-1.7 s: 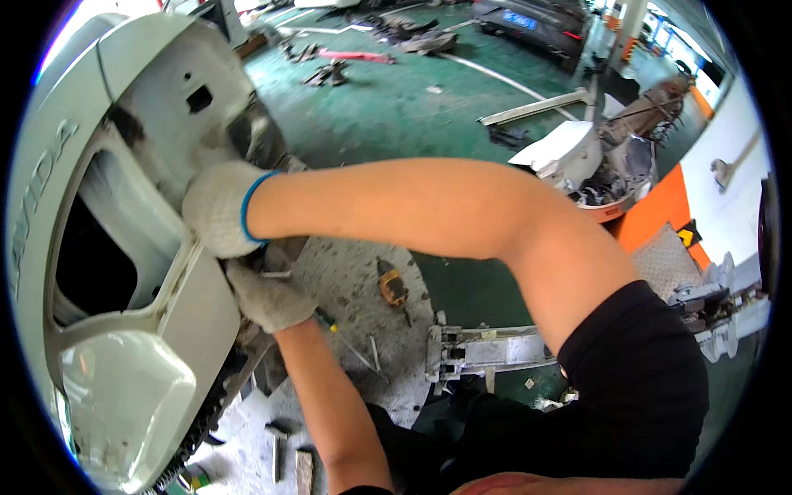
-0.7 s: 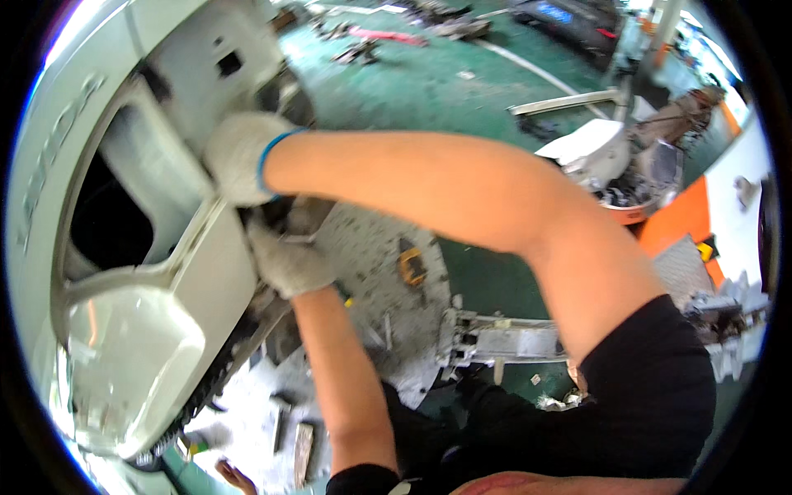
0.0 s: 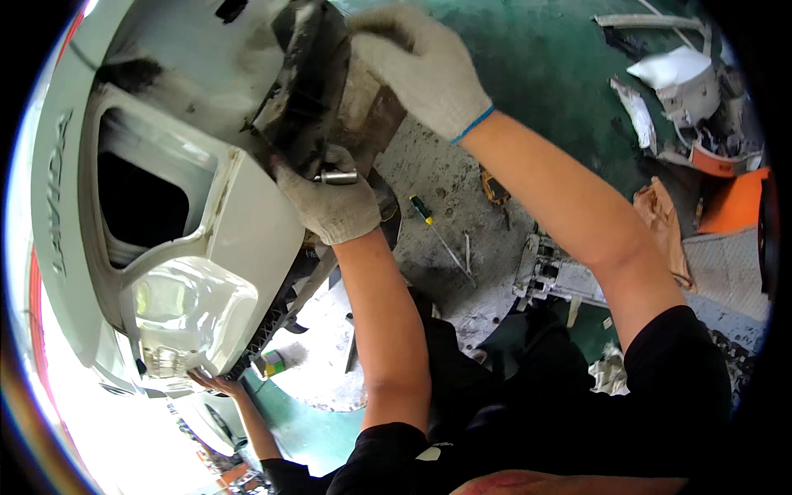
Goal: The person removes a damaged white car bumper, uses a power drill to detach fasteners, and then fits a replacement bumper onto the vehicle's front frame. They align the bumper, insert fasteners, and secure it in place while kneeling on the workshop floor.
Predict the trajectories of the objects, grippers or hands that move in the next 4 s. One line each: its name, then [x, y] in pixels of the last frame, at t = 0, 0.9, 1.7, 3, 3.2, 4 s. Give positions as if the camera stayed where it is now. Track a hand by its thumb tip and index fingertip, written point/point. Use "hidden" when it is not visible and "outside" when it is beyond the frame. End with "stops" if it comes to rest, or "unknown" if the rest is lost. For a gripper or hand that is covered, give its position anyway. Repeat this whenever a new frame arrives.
small silver socket wrench: [337, 178] [348, 201] [325, 185] [196, 183] hidden hidden
left hand: [297, 144]/[290, 131] [324, 169]/[281, 163] [278, 153]/[287, 133] [250, 165]/[216, 179] [261, 183]/[213, 207] [295, 206]/[261, 204]
right hand: [364, 39]/[358, 22] [309, 133]/[308, 127] [316, 141]/[303, 129] [300, 29]/[301, 25] outside [312, 40]/[302, 38]

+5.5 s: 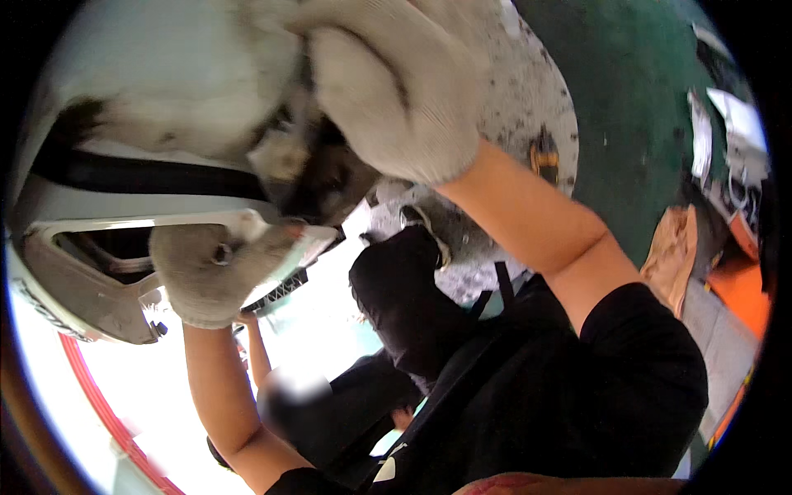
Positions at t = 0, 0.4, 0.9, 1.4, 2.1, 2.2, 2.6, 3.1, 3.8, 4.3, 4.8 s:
small silver socket wrench: [223, 254] [193, 229] hidden hidden [221, 151] [222, 152] [202, 183] [207, 213] [443, 273] [394, 168] [398, 168]
left hand: [300, 232]/[251, 231] [262, 198]/[203, 223] [207, 171]/[200, 163] [242, 162]/[213, 136] [241, 181]/[225, 119] [244, 178]/[225, 119] [237, 197]/[222, 143] [238, 196]/[230, 173] [374, 191]/[385, 174] [325, 140]/[310, 114] [322, 141]/[309, 110]
right hand: [323, 3]/outside [389, 86]/[370, 20] [474, 254]/[475, 239] [533, 307]/[538, 306] [574, 299]/[582, 290] [583, 277]/[594, 266] [430, 159]/[402, 98] [367, 119]/[286, 110] [396, 136]/[286, 117] [308, 125]/[297, 89] [301, 109]/[322, 72]

